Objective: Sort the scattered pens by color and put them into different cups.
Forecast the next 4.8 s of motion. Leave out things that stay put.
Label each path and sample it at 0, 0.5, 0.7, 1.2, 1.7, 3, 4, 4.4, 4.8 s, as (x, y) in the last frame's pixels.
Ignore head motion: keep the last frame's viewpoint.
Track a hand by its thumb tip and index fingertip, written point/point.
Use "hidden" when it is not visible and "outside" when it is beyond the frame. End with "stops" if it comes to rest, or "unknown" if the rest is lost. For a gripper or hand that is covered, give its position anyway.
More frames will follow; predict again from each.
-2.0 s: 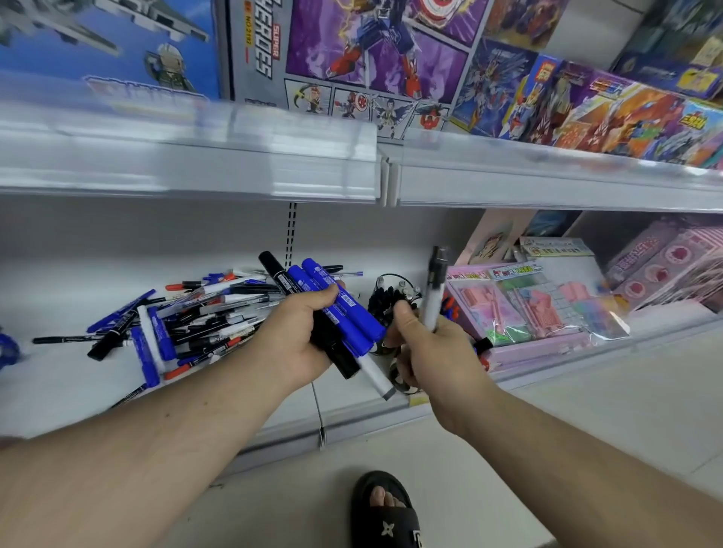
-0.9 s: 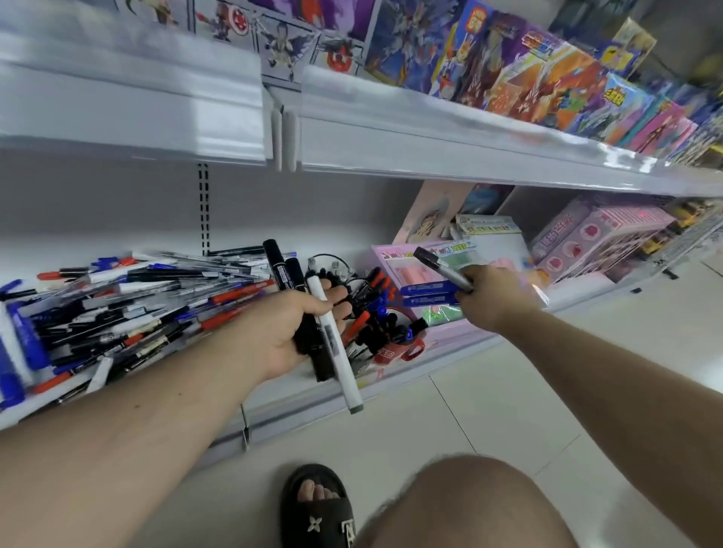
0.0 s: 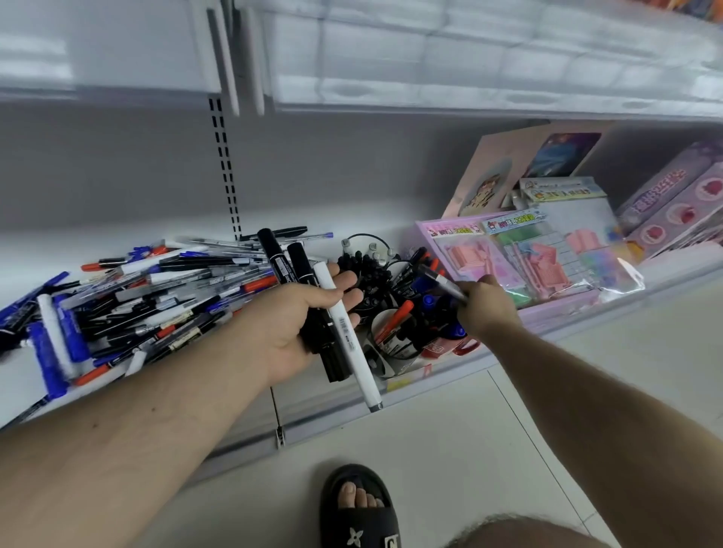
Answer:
pair of thick black markers: (305, 305) (259, 306) (203, 307) (3, 324) (40, 354) (38, 316) hidden hidden hidden
white marker pen: (347, 336) (305, 349) (258, 352) (96, 332) (250, 287) hidden hidden hidden hidden
silver marker with black cap: (448, 287) (392, 217) (303, 208) (213, 314) (337, 212) (294, 217) outside outside outside
left hand: (340, 301)/(348, 273) (296, 307)/(315, 275) (244, 304)/(275, 267) (52, 277)/(68, 246) (103, 334)/(99, 320) (80, 281)/(113, 291) unknown
right hand: (462, 301)/(456, 288) (382, 248)/(387, 256) (286, 249)/(308, 265) (161, 428)/(192, 410) (322, 274)/(320, 275) (298, 232)/(314, 242) outside outside outside

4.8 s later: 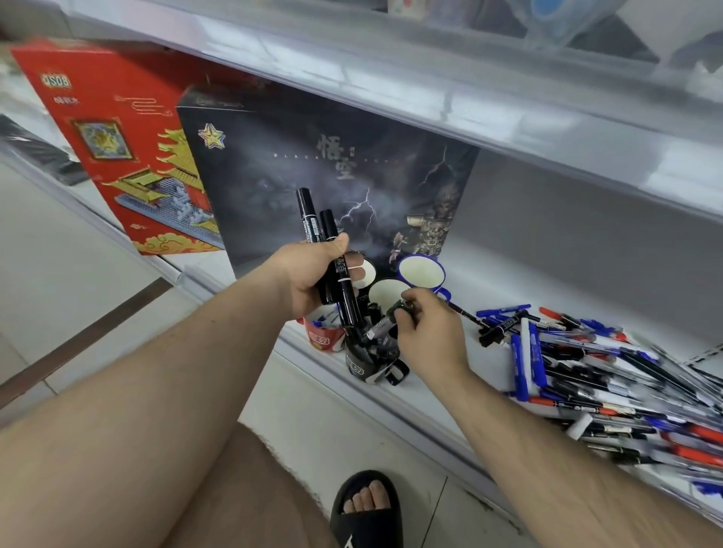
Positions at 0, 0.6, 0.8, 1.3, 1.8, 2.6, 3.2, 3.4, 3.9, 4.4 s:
pair of thick black markers: (331, 262) (358, 273) (385, 269) (505, 278) (540, 325) outside outside outside outside hidden
left hand: (348, 240)/(354, 250) (380, 251)/(389, 262) (403, 246)/(422, 252) (500, 271)/(505, 287) (575, 348)/(573, 352) outside outside outside outside outside
right hand: (400, 311)/(401, 297) (397, 343)/(382, 318) (431, 320)/(419, 304) (549, 335)/(529, 333) (536, 363)/(544, 335) outside unknown

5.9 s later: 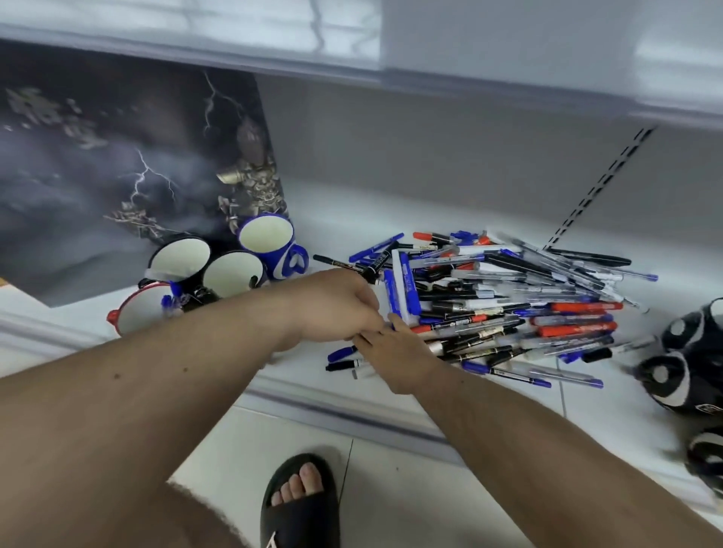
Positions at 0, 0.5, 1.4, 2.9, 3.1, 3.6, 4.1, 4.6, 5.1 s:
second pair of thick blue markers: (401, 288) (401, 288) (399, 310) (450, 338) (466, 345) (602, 345) (581, 372) (514, 281) (518, 274)
white marker pen: (400, 286) (400, 286) (398, 291) (453, 322) (470, 325) (638, 326) (652, 308) (629, 350) (614, 356)
white marker pen: hidden (415, 301) (328, 280) (361, 300) (422, 309) (545, 327) (594, 375) (517, 291) (518, 278)
slim blue-capped marker: (350, 351) (403, 304) (325, 250) (365, 275) (450, 285) hidden hidden hidden hidden
slim white marker with black cap: (352, 364) (355, 317) (359, 233) hidden hidden hidden hidden hidden hidden
left hand: (379, 320)/(368, 323) (393, 333)/(393, 324) (362, 259)/(357, 271) (411, 290)/(397, 304) (478, 303)/(463, 319) (613, 376)/(635, 353) (705, 466)/(668, 409) (592, 313)/(577, 308) (617, 294)/(597, 290)
right hand: (391, 363)/(356, 326) (414, 329)/(407, 321) (408, 298)/(414, 287) (442, 318)/(432, 317) (464, 326)/(447, 315) (692, 329)/(659, 328) (661, 319)/(620, 327) outside/(683, 362) (684, 407)/(638, 367)

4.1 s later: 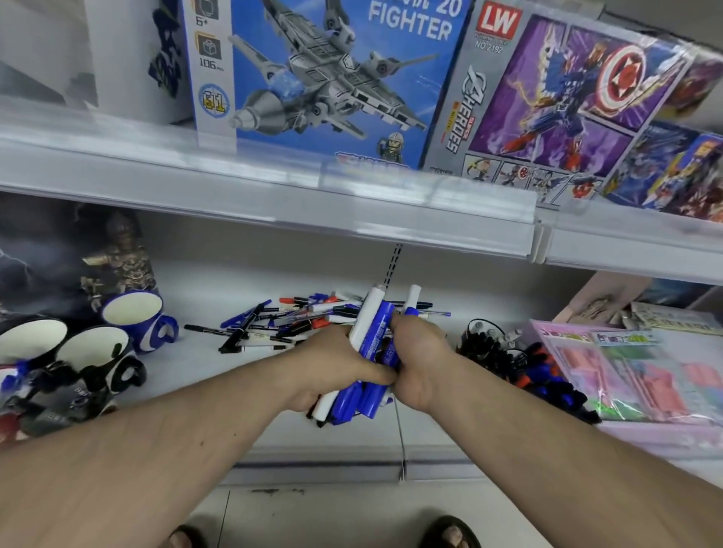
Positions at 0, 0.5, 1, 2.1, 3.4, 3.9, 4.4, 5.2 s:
second pair of thick blue markers: (371, 367) (330, 316) (331, 311) (399, 330) (439, 338) (462, 351) (501, 373) (486, 437)
white marker pen: (407, 322) (398, 349) (394, 356) (505, 312) hidden hidden hidden hidden
white marker pen: (348, 353) (310, 314) (310, 307) (383, 326) (420, 334) (441, 346) (438, 335) (452, 354)
slim blue-capped marker: hidden hidden hidden hidden hidden hidden (439, 308) (462, 325)
left hand: (394, 385)/(387, 365) (347, 320)/(347, 321) (358, 307)/(355, 309) (421, 337)/(418, 337) (451, 344)/(458, 337) (482, 350)/(489, 353) (483, 324)/(473, 334) (491, 368)/(500, 362)
right hand: (381, 319)/(364, 326) (405, 308)/(385, 336) (391, 361)/(376, 347) (537, 292)/(527, 296) (492, 313)/(498, 319) (449, 320)/(454, 339) (498, 339)/(505, 356) (468, 393)/(487, 416)

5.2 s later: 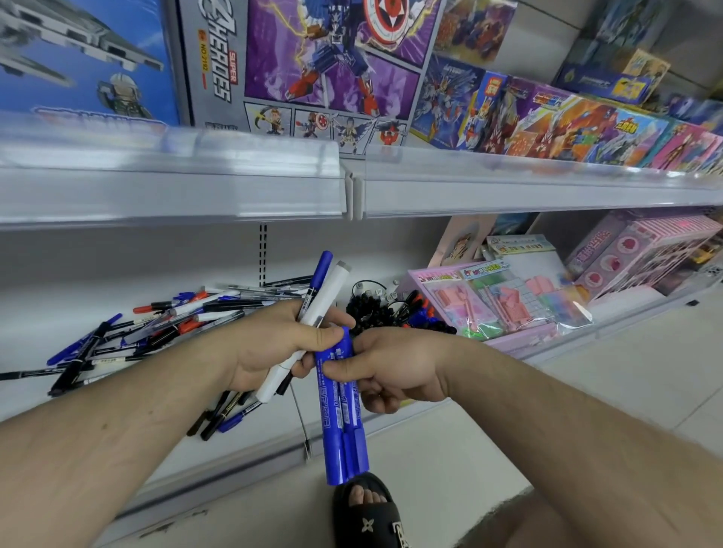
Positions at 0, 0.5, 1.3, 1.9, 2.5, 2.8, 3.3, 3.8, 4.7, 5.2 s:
second pair of thick blue markers: (341, 409) (353, 331) (443, 286) (459, 334) (444, 341) hidden hidden hidden hidden hidden
white marker pen: (303, 331) (283, 303) (341, 322) (347, 322) (347, 327) (340, 333) (335, 329) (322, 336) (386, 287) hidden
slim blue-capped marker: (308, 298) (273, 273) (332, 296) (340, 304) (340, 312) (335, 317) (333, 303) (324, 301) (281, 323) (289, 322)
slim white marker with black cap: hidden hidden hidden hidden hidden hidden hidden (309, 355) (293, 319) (303, 314)
left hand: (344, 335)/(352, 327) (317, 294)/(318, 292) (367, 309)/(362, 304) (375, 296)/(370, 313) (375, 309)/(367, 318) (370, 325)/(362, 323) (373, 316)/(354, 326) (343, 303)/(334, 330) (297, 293)/(318, 320) (307, 321)/(325, 320)
right hand: (321, 369)/(341, 387) (374, 324)/(368, 335) (480, 264)/(475, 261) (480, 321)/(468, 311) (464, 334)/(443, 312) (428, 340)/(438, 317) (414, 308)/(428, 297) (356, 284)/(355, 287) (397, 267)/(399, 264) (388, 273)/(381, 281)

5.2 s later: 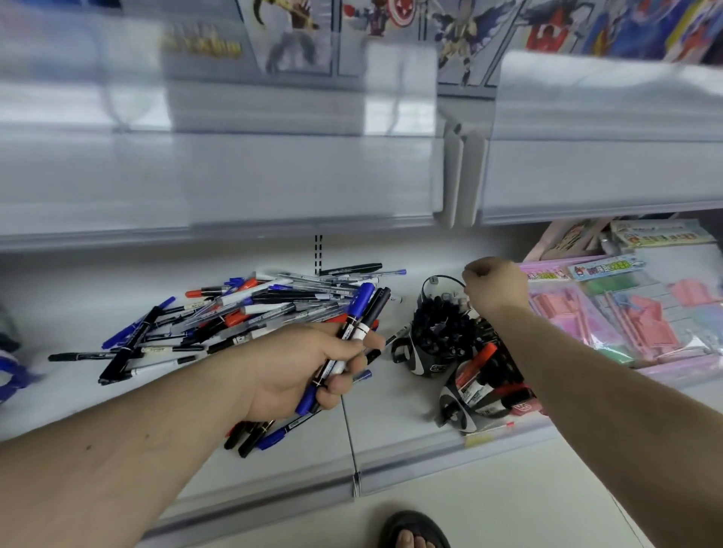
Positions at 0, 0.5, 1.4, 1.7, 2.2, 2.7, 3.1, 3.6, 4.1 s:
slim blue-capped marker: (336, 348) (380, 354) (366, 354) (374, 357) (387, 350) (392, 327) (427, 330) (542, 287) (490, 325)
slim white marker with black cap: (355, 339) (394, 359) (519, 335) (538, 343) (556, 323) (496, 302) (426, 354) (540, 297) (492, 318)
left hand: (360, 349)/(385, 350) (415, 353)/(427, 342) (370, 348)/(394, 348) (384, 363)/(396, 338) (399, 368)/(402, 341) (385, 355)/(399, 327) (420, 350)/(445, 339) (413, 331)/(407, 314) (395, 339)/(403, 341)
right hand: (473, 276)/(463, 285) (417, 297)/(418, 302) (562, 313)/(560, 305) (583, 328)/(580, 318) (609, 319)/(603, 311) (544, 275)/(534, 269) (469, 300)/(447, 276) (593, 277)/(573, 284) (507, 301)/(502, 311)

